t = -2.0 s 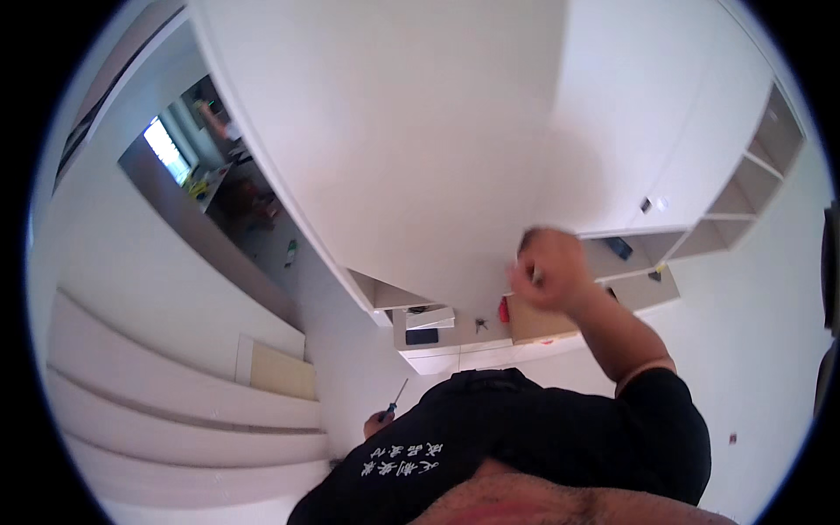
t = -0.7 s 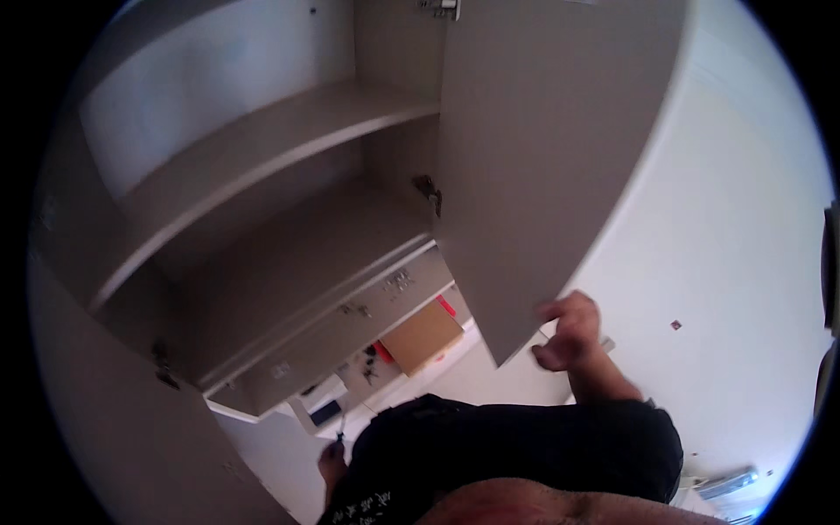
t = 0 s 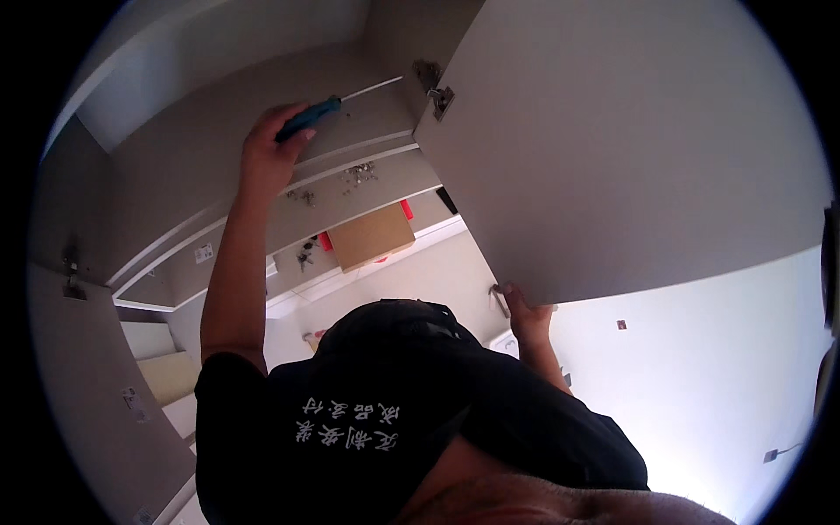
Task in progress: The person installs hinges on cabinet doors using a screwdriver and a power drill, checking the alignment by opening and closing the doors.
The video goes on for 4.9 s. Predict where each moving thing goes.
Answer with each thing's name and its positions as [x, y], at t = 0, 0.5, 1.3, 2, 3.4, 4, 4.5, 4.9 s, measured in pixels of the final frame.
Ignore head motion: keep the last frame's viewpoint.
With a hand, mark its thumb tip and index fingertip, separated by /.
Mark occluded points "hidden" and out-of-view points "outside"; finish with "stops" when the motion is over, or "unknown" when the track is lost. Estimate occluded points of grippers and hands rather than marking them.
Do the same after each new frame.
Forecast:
blue-handled screwdriver: [331, 105] [345, 95] [345, 93] [346, 81] [346, 78] hidden hidden hidden
white cabinet door: [617, 151] [608, 146] [611, 146] [610, 145] [631, 138] [667, 89] stops
left hand: [307, 132]/[303, 108] [322, 119]/[320, 94] [323, 116]/[321, 92] [316, 104]/[324, 81] [311, 101]/[324, 83] unknown
right hand: [506, 286]/[512, 274] [506, 294]/[508, 277] [506, 294]/[509, 278] [504, 293]/[507, 277] [501, 297]/[504, 285] [613, 250]/[625, 222] [617, 253]/[631, 228] unknown

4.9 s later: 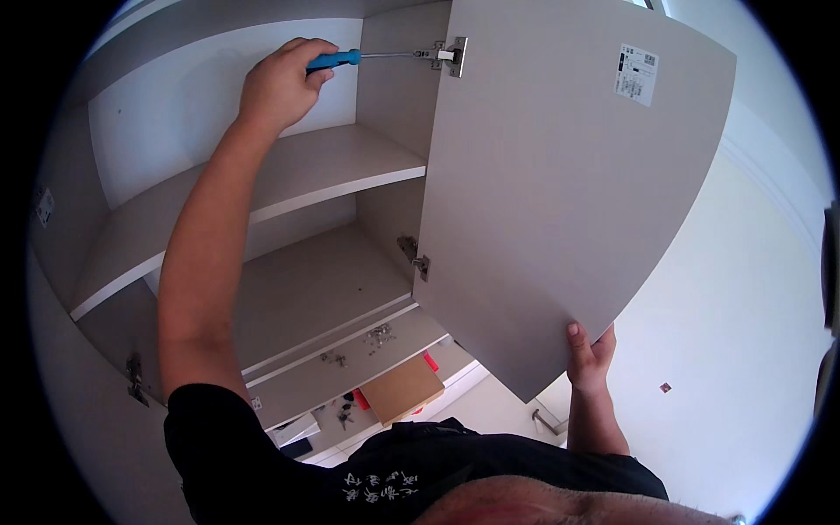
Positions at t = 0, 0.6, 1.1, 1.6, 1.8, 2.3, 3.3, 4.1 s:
left hand: [326, 70]/[332, 49] [326, 70]/[330, 47] [326, 70]/[330, 49] [328, 69]/[331, 47] [326, 69]/[329, 46] [322, 59]/[337, 40] [342, 40]/[329, 53] [341, 41]/[328, 57]

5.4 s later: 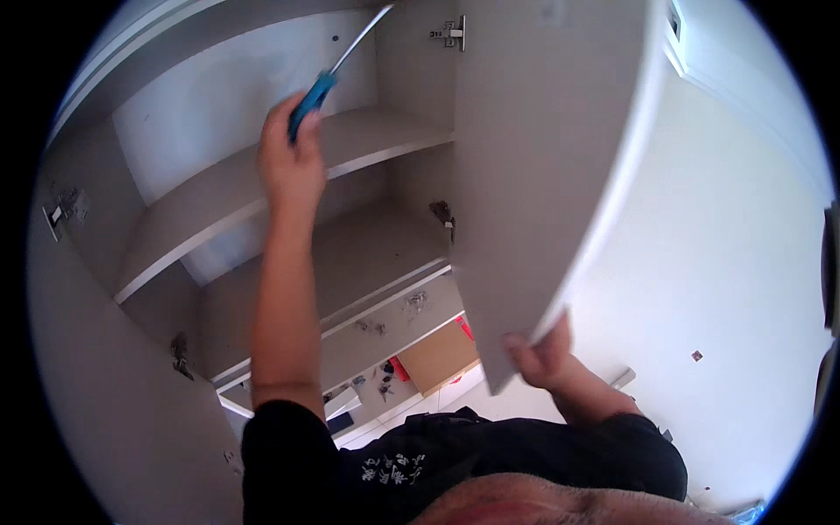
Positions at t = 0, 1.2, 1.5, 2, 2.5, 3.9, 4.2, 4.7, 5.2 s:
blue-handled screwdriver: [327, 80] hidden hidden [279, 461] [302, 389] [253, 270] [261, 271] outside outside
white cabinet door: [118, 394] [118, 394] [118, 394] [110, 327] [151, 247] [171, 272] [184, 301] [135, 400] [204, 451]
white cabinet door: [545, 171] [348, 112] [345, 113] [345, 129] [353, 131] [363, 222] [363, 222] [363, 222] [349, 210]
left hand: [313, 116]/[302, 98] [291, 437]/[281, 435] [268, 445]/[258, 443] [284, 454]/[268, 443] [329, 382]/[298, 369] [279, 270]/[258, 281] [278, 272]/[269, 286] [226, 516]/[217, 516] outside
right hand: [508, 341]/[524, 292] [302, 278]/[284, 236] [348, 285]/[324, 263] [353, 191]/[333, 149] [357, 156]/[335, 117] [511, 363]/[504, 353] [532, 381]/[530, 371] [464, 344]/[454, 335] [324, 332]/[306, 320]

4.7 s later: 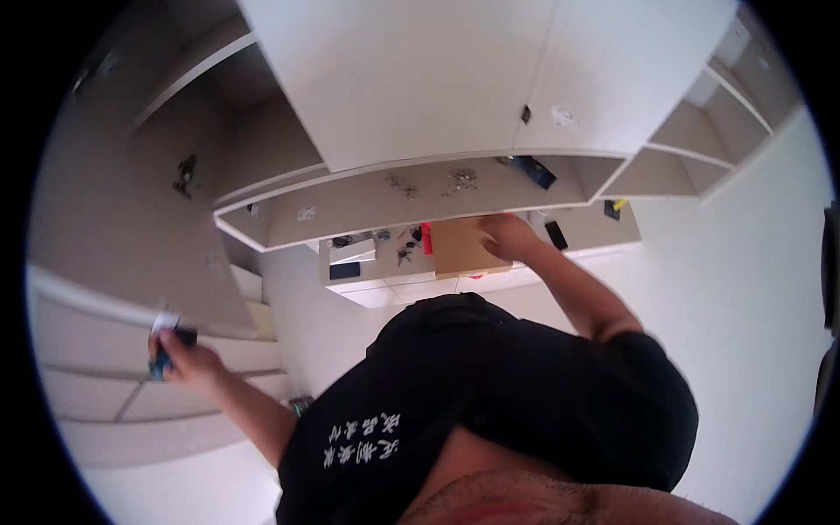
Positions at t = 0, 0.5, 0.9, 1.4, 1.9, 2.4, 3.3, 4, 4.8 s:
blue-handled screwdriver: [159, 366] [195, 409] [271, 252] [357, 156] [408, 108] [430, 94] stops
white cabinet door: [118, 217] [168, 270] stops
white cabinet door: [407, 66] [395, 48] [369, 60] [670, 176] [680, 190] [674, 192] stops
left hand: [163, 336]/[158, 334] [192, 384]/[196, 380] [265, 252]/[277, 246] [356, 180]/[355, 161] [388, 133]/[388, 108] [407, 113]/[408, 91] stops
right hand: [487, 243]/[481, 228] [328, 172]/[315, 155] [359, 281]/[354, 269] [556, 246]/[557, 233] [504, 160]/[513, 141] [494, 158]/[508, 134] stops

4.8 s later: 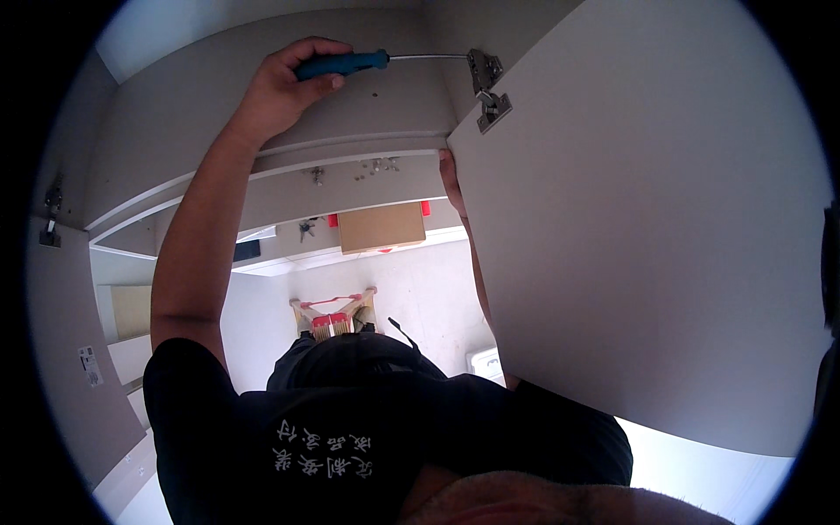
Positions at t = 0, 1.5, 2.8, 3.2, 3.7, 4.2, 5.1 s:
blue-handled screwdriver: [375, 60] [382, 53] [185, 345] [202, 305] [215, 266] [219, 246] hidden
white cabinet door: [643, 230] [647, 229] [393, 28] [387, 38] [378, 38] [374, 44] outside
left hand: [335, 84]/[346, 54] [348, 70]/[355, 48] [184, 363]/[171, 354] [215, 311]/[167, 250] [220, 261]/[172, 196] [221, 242]/[173, 176] [229, 346]/[222, 345]
right hand: [439, 156]/[473, 131] [449, 157]/[469, 140] [288, 213]/[248, 175] [312, 199]/[279, 154] [317, 203]/[287, 159] [318, 201]/[290, 161] unknown

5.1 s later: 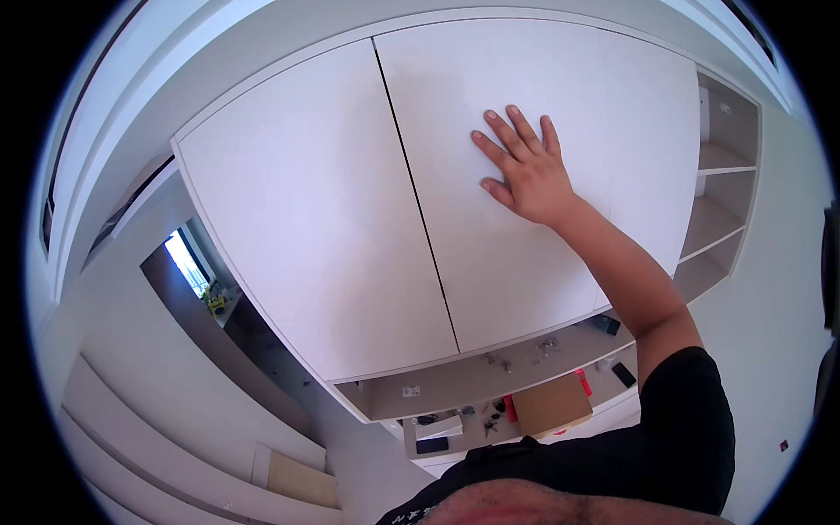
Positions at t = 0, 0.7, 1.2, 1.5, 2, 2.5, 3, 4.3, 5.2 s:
blue-handled screwdriver: hidden [479, 440] [574, 419] [586, 420] [574, 421] [593, 425] [594, 425] [554, 436] hidden
left hand: [421, 488]/[411, 490] [473, 438]/[469, 439] [500, 399]/[494, 391] [477, 410]/[474, 405] [412, 310]/[396, 303] [414, 274]/[399, 282] [418, 277]/[404, 286] [445, 283]/[434, 293] [468, 275]/[466, 273]
right hand: [492, 181]/[480, 137] [497, 408]/[483, 382] [580, 430]/[580, 417] [586, 434]/[590, 423] [572, 433]/[573, 421] [592, 438]/[595, 431] [591, 437]/[594, 429] [546, 447]/[549, 432] [551, 451]/[546, 437]

